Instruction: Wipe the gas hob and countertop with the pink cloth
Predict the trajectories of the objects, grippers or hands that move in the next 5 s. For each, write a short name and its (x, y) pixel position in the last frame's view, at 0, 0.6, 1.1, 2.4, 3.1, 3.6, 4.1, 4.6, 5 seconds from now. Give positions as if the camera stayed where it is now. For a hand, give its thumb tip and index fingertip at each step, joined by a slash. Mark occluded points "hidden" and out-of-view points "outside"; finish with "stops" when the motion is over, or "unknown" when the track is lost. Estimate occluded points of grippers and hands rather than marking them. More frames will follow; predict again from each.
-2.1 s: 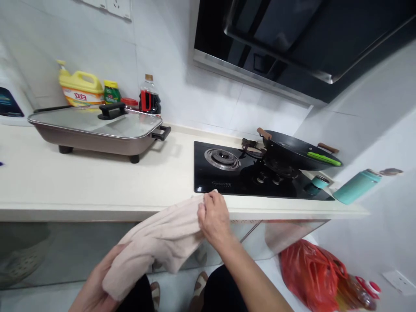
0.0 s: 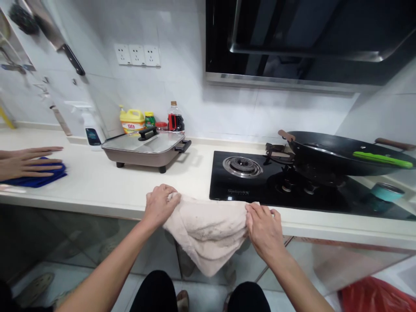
pink cloth: (208, 231) (192, 228) (204, 228) (226, 227) (244, 231) (228, 227) (287, 233) (282, 234) (288, 233)
left hand: (177, 195)/(177, 197) (176, 192)/(176, 197) (175, 193)/(175, 196) (189, 197)/(187, 199) (208, 206)/(218, 194) (194, 203)/(200, 203) (259, 219)/(253, 211) (256, 219)/(254, 204) (257, 219)/(253, 212)
right hand: (249, 213)/(245, 206) (209, 211)/(209, 203) (243, 210)/(238, 204) (276, 211)/(270, 207) (282, 213)/(281, 208) (273, 211)/(267, 206) (332, 215)/(324, 212) (336, 215)/(335, 216) (363, 223)/(358, 223)

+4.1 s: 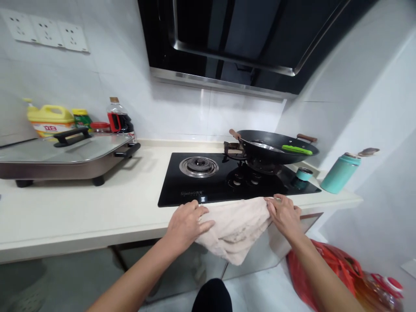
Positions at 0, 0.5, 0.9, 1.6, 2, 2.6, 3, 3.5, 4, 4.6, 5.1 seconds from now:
pink cloth: (237, 227) (234, 229) (237, 228) (235, 227) (241, 228) (253, 240) (253, 240) (255, 241) (259, 240) (263, 240) (262, 238)
left hand: (211, 220)/(206, 213) (208, 221)/(206, 206) (208, 221)/(205, 214) (204, 215)/(205, 214) (219, 211)/(226, 213) (269, 227)/(265, 206) (269, 221)/(268, 205) (269, 216)/(270, 206) (275, 217)/(270, 206) (276, 220)/(273, 206) (275, 215)/(271, 204)
right hand: (270, 202)/(266, 200) (274, 202)/(274, 202) (287, 205)/(287, 205) (270, 197)/(270, 203) (267, 207)/(264, 200) (270, 204)/(264, 200) (272, 205)/(267, 200) (274, 205)/(266, 199) (279, 204)/(270, 199) stops

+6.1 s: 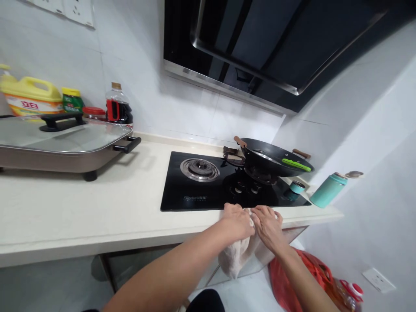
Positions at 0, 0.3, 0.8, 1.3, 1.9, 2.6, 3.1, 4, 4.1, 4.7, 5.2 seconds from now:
pink cloth: (237, 251) (215, 257) (219, 256) (259, 250) (236, 257) (125, 291) (158, 279) (167, 281) (157, 284) (167, 281) (192, 277)
left hand: (252, 228)/(246, 217) (228, 230)/(225, 217) (228, 235)/(222, 216) (272, 231)/(267, 216) (249, 235)/(246, 219) (143, 246)/(149, 222) (171, 248)/(174, 223) (187, 242)/(189, 224) (175, 243)/(177, 224) (183, 244)/(183, 222) (206, 241)/(206, 225)
right hand: (254, 213)/(249, 213) (232, 216)/(225, 214) (237, 215)/(229, 210) (273, 215)/(268, 209) (252, 218)/(247, 213) (157, 227)/(156, 222) (188, 224)/(183, 218) (197, 223)/(194, 218) (186, 224)/(183, 219) (197, 224)/(191, 217) (212, 223)/(210, 217)

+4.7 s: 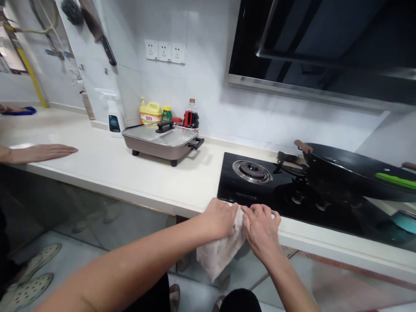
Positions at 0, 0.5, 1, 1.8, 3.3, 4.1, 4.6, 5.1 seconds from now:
pink cloth: (220, 251) (240, 260) (196, 242) (290, 263) (212, 245) (206, 240) (209, 238) (211, 239)
left hand: (234, 228)/(234, 210) (256, 233)/(256, 220) (209, 220)/(213, 204) (313, 250)/(309, 230) (223, 220)/(229, 208) (210, 216)/(219, 209) (210, 216)/(216, 211) (207, 216)/(219, 205)
right hand: (248, 215)/(242, 208) (263, 219)/(260, 214) (222, 209)/(220, 204) (321, 231)/(312, 223) (236, 211)/(235, 206) (258, 218)/(252, 212) (240, 242)/(239, 235) (223, 234)/(218, 228)

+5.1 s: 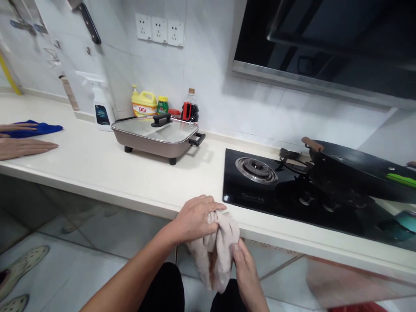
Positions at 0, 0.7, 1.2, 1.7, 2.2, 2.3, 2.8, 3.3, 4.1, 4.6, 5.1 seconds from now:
pink cloth: (218, 247) (206, 264) (182, 195) (187, 207) (195, 210) (194, 212) (189, 211) (190, 213) (189, 213) (177, 202) (186, 202)
left hand: (213, 222)/(225, 209) (210, 247)/(218, 225) (162, 134)/(161, 128) (192, 198)/(195, 186) (201, 200)/(204, 197) (201, 199)/(205, 192) (190, 193)/(200, 183) (199, 194)/(203, 187) (183, 182)/(186, 182) (148, 169)/(155, 165) (173, 189)/(180, 181)
right hand: (231, 241)/(223, 232) (211, 259)/(209, 249) (217, 211)/(214, 194) (227, 203)/(219, 207) (241, 204)/(238, 212) (237, 199)/(232, 200) (231, 232)/(218, 228) (222, 233)/(228, 238) (222, 215)/(212, 206) (226, 224)/(221, 220) (243, 224)/(237, 220)

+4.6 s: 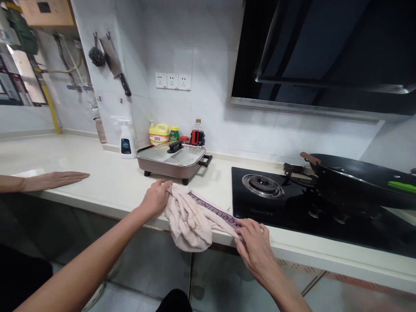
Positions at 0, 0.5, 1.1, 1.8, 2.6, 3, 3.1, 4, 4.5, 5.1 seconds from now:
pink cloth: (194, 218) (202, 218) (183, 208) (188, 212) (196, 216) (190, 215) (191, 214) (197, 217) (204, 222) (210, 228)
left hand: (168, 189)/(173, 185) (189, 206)/(194, 199) (223, 222)/(226, 210) (243, 250)/(238, 220) (273, 253)/(260, 227) (246, 251)/(243, 229) (242, 249)/(241, 227) (261, 254)/(251, 229) (285, 259)/(269, 232) (186, 228)/(184, 207)
right hand: (240, 238)/(234, 234) (256, 237)/(250, 234) (248, 233)/(241, 223) (257, 228)/(249, 221) (278, 234)/(270, 229) (255, 239)/(250, 227) (251, 237)/(247, 225) (273, 232)/(265, 226) (292, 237)/(284, 230) (288, 238)/(285, 231)

